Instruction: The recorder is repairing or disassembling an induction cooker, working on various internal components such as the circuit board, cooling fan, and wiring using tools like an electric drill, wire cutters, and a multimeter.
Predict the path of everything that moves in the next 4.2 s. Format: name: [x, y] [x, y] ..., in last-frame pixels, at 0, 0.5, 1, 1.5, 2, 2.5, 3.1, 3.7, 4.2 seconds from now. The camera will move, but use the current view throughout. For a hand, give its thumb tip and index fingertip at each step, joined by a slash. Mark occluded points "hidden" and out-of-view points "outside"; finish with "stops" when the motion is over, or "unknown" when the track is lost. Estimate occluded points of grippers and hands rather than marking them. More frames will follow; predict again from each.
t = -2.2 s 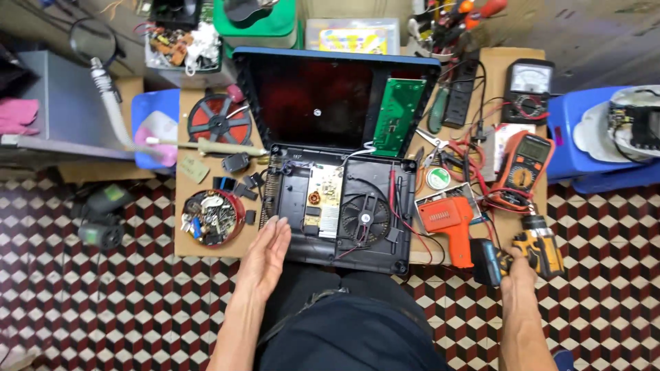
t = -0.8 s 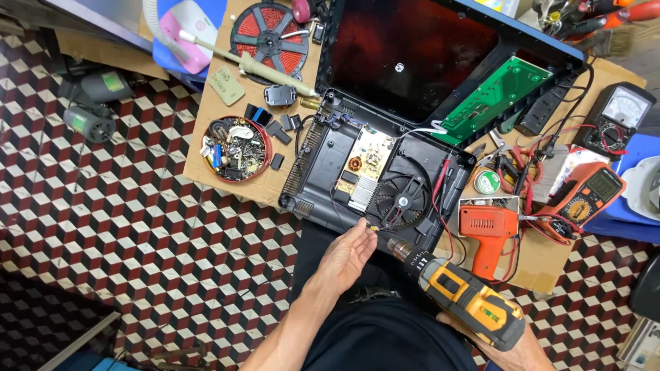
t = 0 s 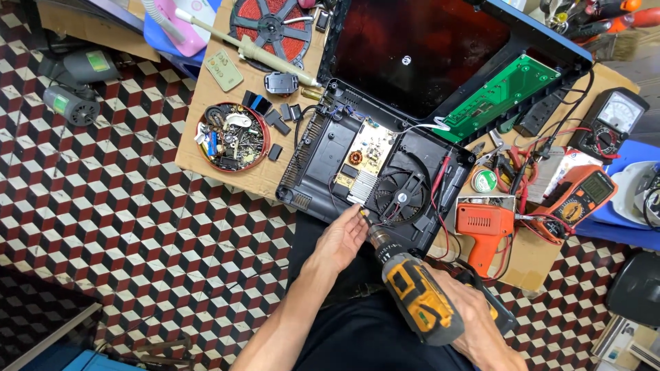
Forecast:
yellow and black cordless drill: [421, 296] [399, 267] [390, 248] [379, 244] [388, 232] [389, 230] [380, 226] [381, 223] [399, 228]
left hand: [356, 207]/[360, 209] [351, 208]/[353, 200] [345, 204]/[342, 189] [341, 205]/[337, 192] [340, 205]/[337, 195] [340, 205]/[337, 195] [343, 205]/[339, 194] [343, 205]/[339, 193] [348, 201]/[342, 187]
right hand: [428, 308]/[424, 269] [415, 275]/[408, 247] [390, 265]/[393, 229] [381, 262]/[384, 223] [379, 254]/[384, 232] [381, 250]/[388, 237] [383, 243]/[385, 207] [383, 240]/[384, 205] [384, 248]/[386, 233]

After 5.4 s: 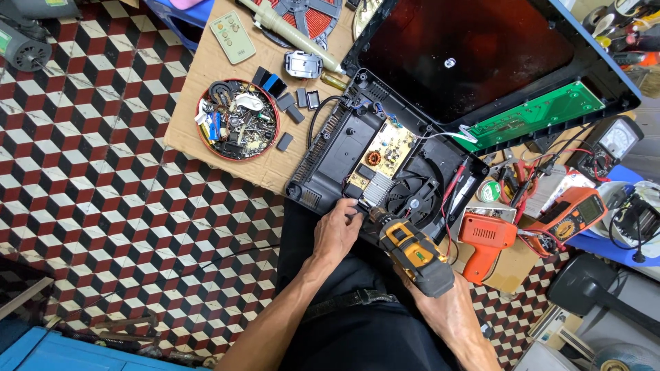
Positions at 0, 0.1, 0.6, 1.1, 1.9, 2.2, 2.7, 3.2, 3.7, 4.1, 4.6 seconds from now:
yellow and black cordless drill: [415, 256] [415, 255] [420, 260] [422, 260] [423, 263] [418, 259] [411, 265] [400, 261] [411, 261] [403, 272] [432, 259]
right hand: [403, 273]/[404, 262] [402, 273]/[405, 260] [407, 279]/[409, 268] [408, 280]/[409, 267] [408, 281]/[411, 265] [405, 279]/[407, 263] [406, 282]/[419, 243] [401, 281]/[416, 234] [412, 277]/[422, 240] [430, 287]/[412, 234] [413, 277]/[417, 257]

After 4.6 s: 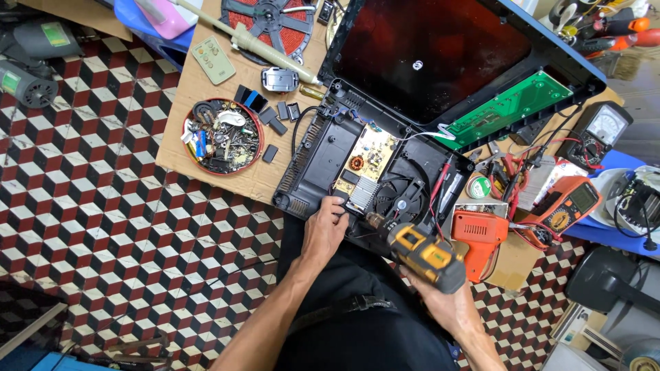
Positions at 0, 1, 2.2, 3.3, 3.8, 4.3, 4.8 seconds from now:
yellow and black cordless drill: [425, 256] [419, 265] [392, 272] [394, 265] [433, 250] [442, 247] [439, 254]
right hand: [408, 276]/[411, 255] [407, 286]/[409, 269] [392, 296]/[401, 237] [394, 280]/[402, 236] [408, 268]/[412, 247] [422, 254]/[408, 258] [415, 267]/[408, 263]

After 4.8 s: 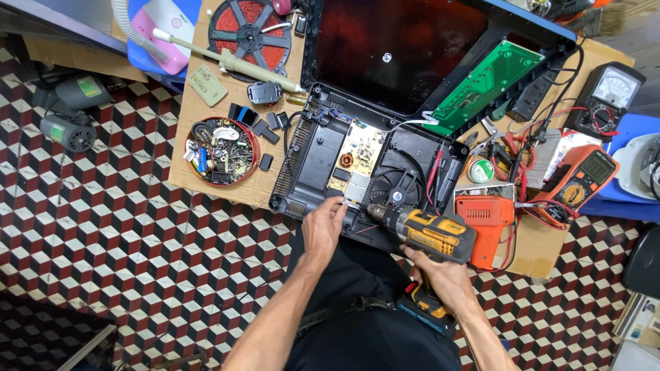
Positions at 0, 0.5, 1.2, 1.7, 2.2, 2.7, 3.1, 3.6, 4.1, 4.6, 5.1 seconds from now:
yellow and black cordless drill: [433, 237] [442, 236] [413, 243] [368, 252] [323, 239] [316, 234] [302, 222] [311, 224] [368, 252] [414, 258] [433, 245]
right hand: [409, 252]/[405, 250] [415, 250]/[412, 249] [393, 261]/[391, 241] [366, 267]/[378, 228] [319, 264]/[352, 215] [308, 256]/[348, 218] [305, 251]/[336, 206] [313, 249]/[347, 213] [353, 264]/[390, 239] [386, 259]/[391, 255] [410, 249]/[400, 254]

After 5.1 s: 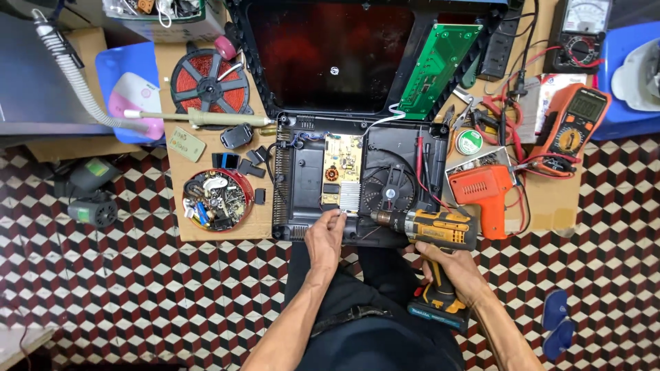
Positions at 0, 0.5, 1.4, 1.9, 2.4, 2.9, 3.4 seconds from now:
yellow and black cordless drill: [438, 232] [443, 231] [576, 222] [554, 195] [560, 188] stops
right hand: [416, 244]/[409, 250] [429, 246]/[423, 249] [594, 215]/[579, 209] [552, 209]/[556, 215] [464, 115]/[462, 113] [488, 108]/[483, 106] [537, 82]/[526, 82]

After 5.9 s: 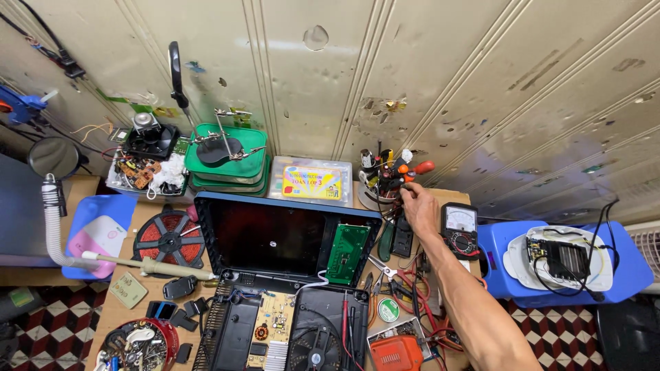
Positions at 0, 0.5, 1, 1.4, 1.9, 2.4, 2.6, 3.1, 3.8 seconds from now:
red and black handled pliers: [397, 185] [392, 202] [419, 274] outside outside outside outside outside outside
right hand: [402, 191]/[406, 185] [406, 194]/[406, 191] [452, 260]/[447, 258] [352, 337]/[345, 335] outside outside outside outside outside

